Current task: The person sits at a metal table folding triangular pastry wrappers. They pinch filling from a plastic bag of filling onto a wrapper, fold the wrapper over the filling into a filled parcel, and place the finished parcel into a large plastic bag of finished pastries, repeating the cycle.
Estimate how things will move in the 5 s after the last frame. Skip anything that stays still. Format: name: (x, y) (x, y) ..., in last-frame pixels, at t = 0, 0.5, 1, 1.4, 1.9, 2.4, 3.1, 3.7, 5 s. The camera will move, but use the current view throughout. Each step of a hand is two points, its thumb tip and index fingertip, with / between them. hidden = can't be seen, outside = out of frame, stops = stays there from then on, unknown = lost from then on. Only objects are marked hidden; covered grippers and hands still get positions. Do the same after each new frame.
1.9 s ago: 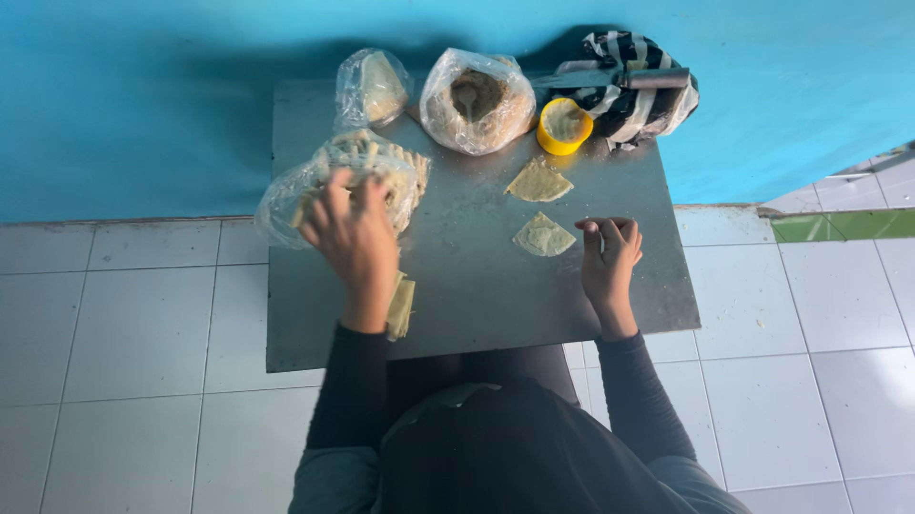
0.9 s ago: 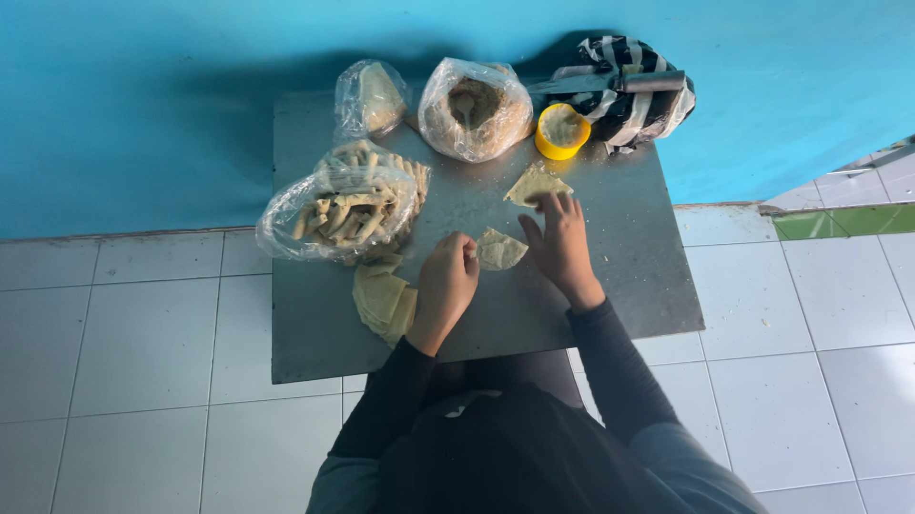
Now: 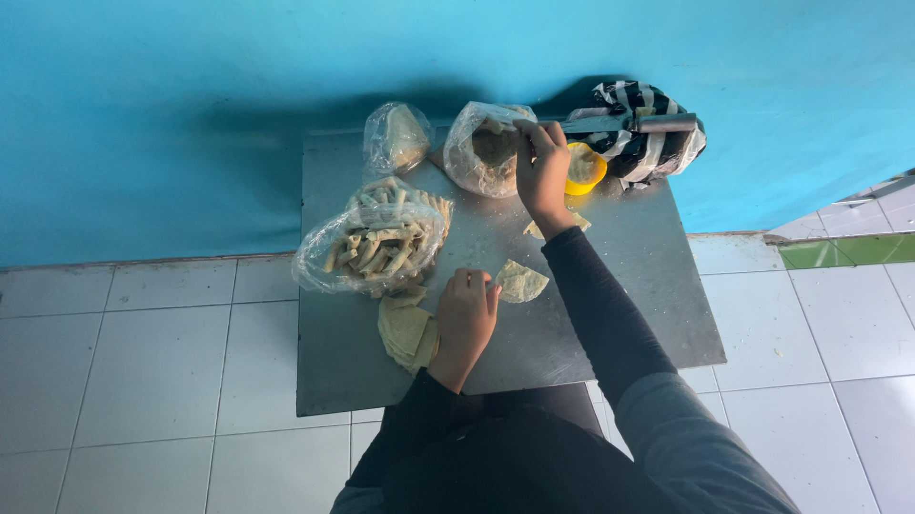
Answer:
small clear plastic spoon: (503, 133) (508, 152) (545, 229) (532, 280) (550, 268) (490, 141) hidden hidden hidden
left hand: (499, 288)/(486, 280) (497, 290)/(486, 287) (491, 299)/(484, 289) (487, 291)/(484, 285) (489, 292)/(496, 278) (501, 289)/(505, 278) (509, 297)/(508, 290) (508, 300)/(507, 289) (513, 292)/(503, 280)
right hand: (521, 136)/(517, 123) (526, 151)/(523, 144) (590, 235)/(582, 233) (570, 283)/(564, 279) (593, 276)/(586, 274) (524, 198)/(535, 167) (530, 284)/(534, 274) (540, 283)/(541, 277) (514, 282)/(509, 276)

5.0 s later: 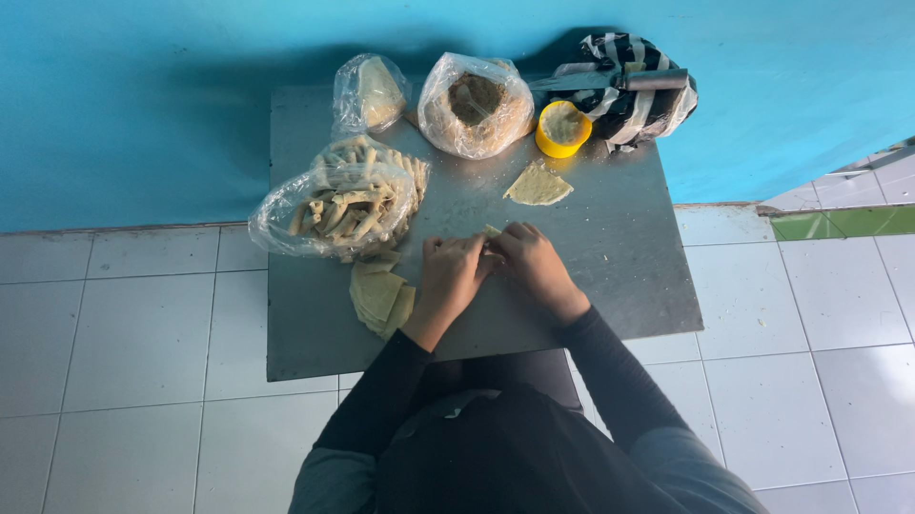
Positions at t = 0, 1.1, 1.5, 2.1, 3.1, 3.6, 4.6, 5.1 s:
triangular pastry wrapper: (490, 243) (487, 239) (483, 234) (488, 212) hidden hidden hidden hidden
large clear bag of rolled pastries: (342, 201) (342, 201) (342, 201) (342, 201) (342, 201) (331, 125) (332, 187) (332, 187)
left hand: (497, 261)/(486, 248) (488, 252)/(480, 245) (480, 233)/(474, 230) (494, 212)/(480, 206) (304, 206)/(230, 191) (261, 118)/(278, 137) (521, 192)/(506, 184) (528, 180)/(500, 162)
right hand: (498, 250)/(493, 244) (498, 246)/(499, 236) (495, 226)/(502, 216) (514, 192)/(527, 179) (481, 205)/(487, 199) (421, 94)/(413, 101) (556, 182)/(563, 178) (553, 174)/(559, 171)

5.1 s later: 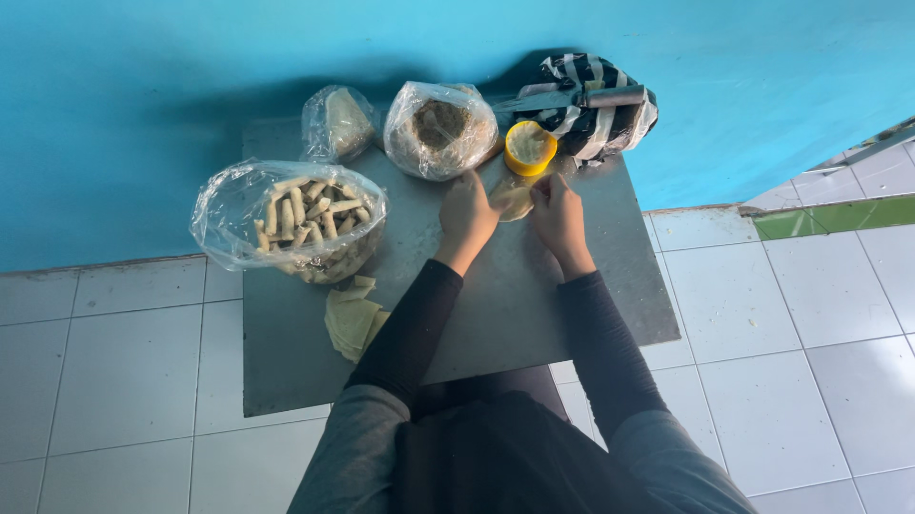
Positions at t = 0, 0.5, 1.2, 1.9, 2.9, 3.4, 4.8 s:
triangular pastry wrapper: (512, 197) (509, 178) (484, 249) stops
small clear plastic spoon: hidden hidden hidden hidden (468, 134) (470, 135) (506, 257)
left hand: (507, 197)/(477, 181) (498, 165)/(483, 166) (467, 251)/(456, 244) (472, 252)/(463, 246) (469, 255)/(459, 245) (467, 253)/(459, 243) (463, 247)/(455, 238)
right hand: (531, 189)/(537, 186) (533, 170)/(532, 166) (482, 182)/(489, 162) (436, 133)/(433, 121) (505, 115)/(494, 119) (484, 113)/(477, 118) (538, 264)/(531, 262)

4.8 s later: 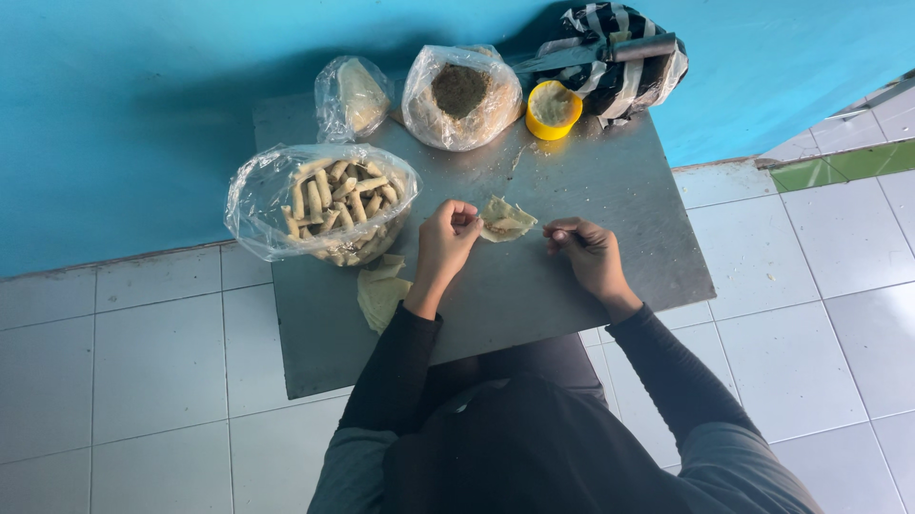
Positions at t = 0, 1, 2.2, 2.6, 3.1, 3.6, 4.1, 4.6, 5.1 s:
triangular pastry wrapper: (505, 220) (507, 220) (498, 214) (495, 206) (494, 206) (495, 207) (485, 184) hidden hidden
small clear plastic spoon: (525, 227) (490, 100) hidden hidden hidden hidden hidden hidden hidden
stack of pastry wrappers: (393, 301) (393, 301) (393, 301) (393, 301) (393, 301) (393, 301) (393, 301) (393, 301) (408, 314)
left hand: (481, 219)/(472, 211) (484, 219)/(482, 210) (497, 239)/(490, 225) (496, 220)/(487, 221) (491, 222)/(488, 219) (495, 214)/(485, 209) (471, 164)/(461, 155) (409, 268)/(407, 262) (413, 303)/(398, 274)
right hand: (558, 232)/(550, 230) (515, 125)/(514, 105) (511, 242)/(501, 224) (503, 223)/(498, 217) (505, 226)/(505, 216) (504, 207)/(503, 203) (486, 165)/(495, 157) (475, 168)/(474, 160) (430, 244)/(433, 232)

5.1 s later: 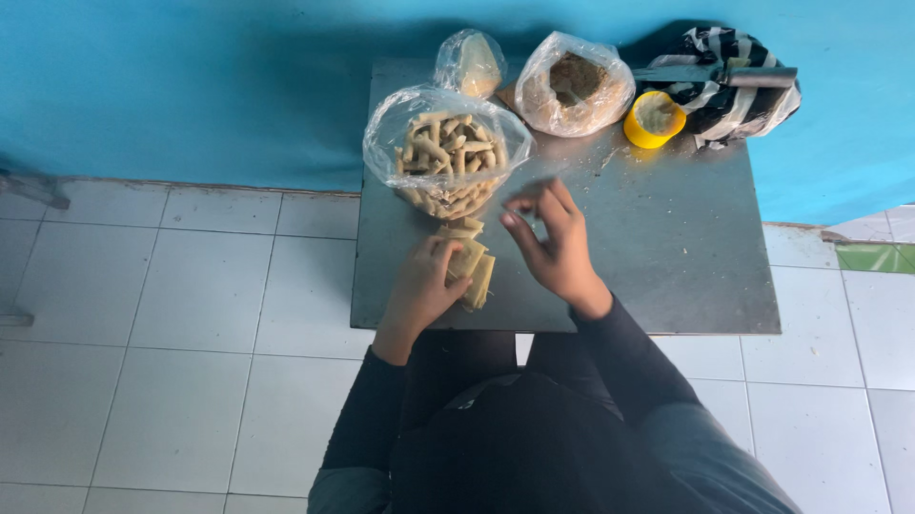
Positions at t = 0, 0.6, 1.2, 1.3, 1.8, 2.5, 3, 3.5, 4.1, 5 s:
stack of pastry wrappers: (473, 274) (533, 290) (514, 330) (493, 223) (641, 164) (609, 249) (621, 249) (598, 181) (594, 187) (599, 202)
left hand: (464, 277)/(457, 245) (531, 330)/(528, 295) (415, 302)/(397, 291) (413, 303)/(397, 293) (427, 280)/(416, 276) (554, 291)/(545, 281) (539, 181)/(601, 202) (522, 139)/(591, 155) (579, 209)/(592, 182) (580, 210)/(595, 194)
right hand: (505, 217)/(512, 205) (531, 290)/(530, 262) (510, 295)/(507, 284) (487, 189)/(490, 181) (622, 145)/(621, 144) (625, 223)/(623, 210) (610, 204)/(612, 197) (580, 183)/(582, 173) (587, 203)/(588, 193) (661, 131)/(657, 122)

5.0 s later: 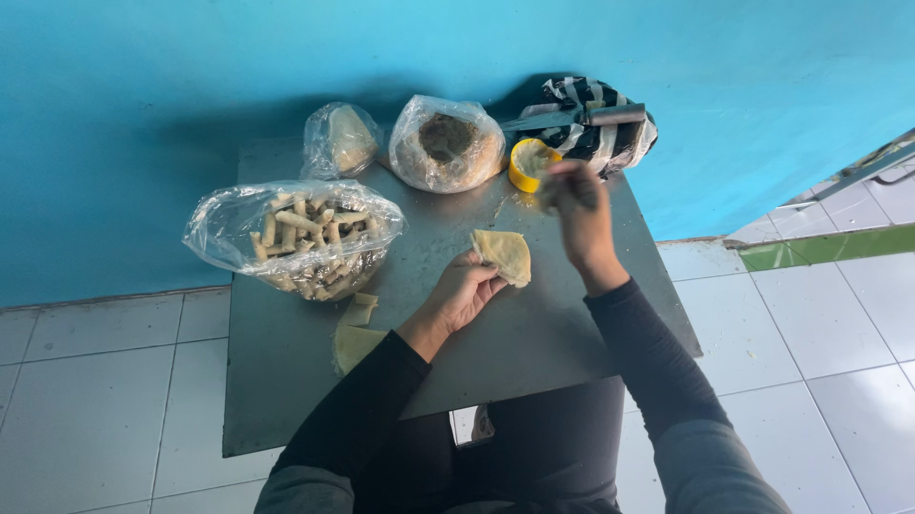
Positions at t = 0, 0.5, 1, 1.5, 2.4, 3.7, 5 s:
stack of pastry wrappers: (502, 256) (479, 239) (475, 245) (473, 246) (474, 273) (450, 246) (474, 254)
torn wrapper piece: (549, 188) (407, 241) stops
triangular pastry wrapper: hidden hidden hidden hidden (485, 254) (519, 218) (524, 219)
left hand: (496, 263)/(508, 245) (484, 267)/(489, 241) (492, 260)/(491, 242) (489, 267)/(486, 243) (478, 260)/(467, 259) (429, 238)/(442, 231) (478, 254)/(479, 244)
right hand: (552, 177)/(546, 168) (493, 255)/(490, 244) (502, 245)/(492, 248) (500, 257)/(495, 255) (487, 244)/(478, 246) (512, 239)/(507, 227) (491, 243)/(487, 240)

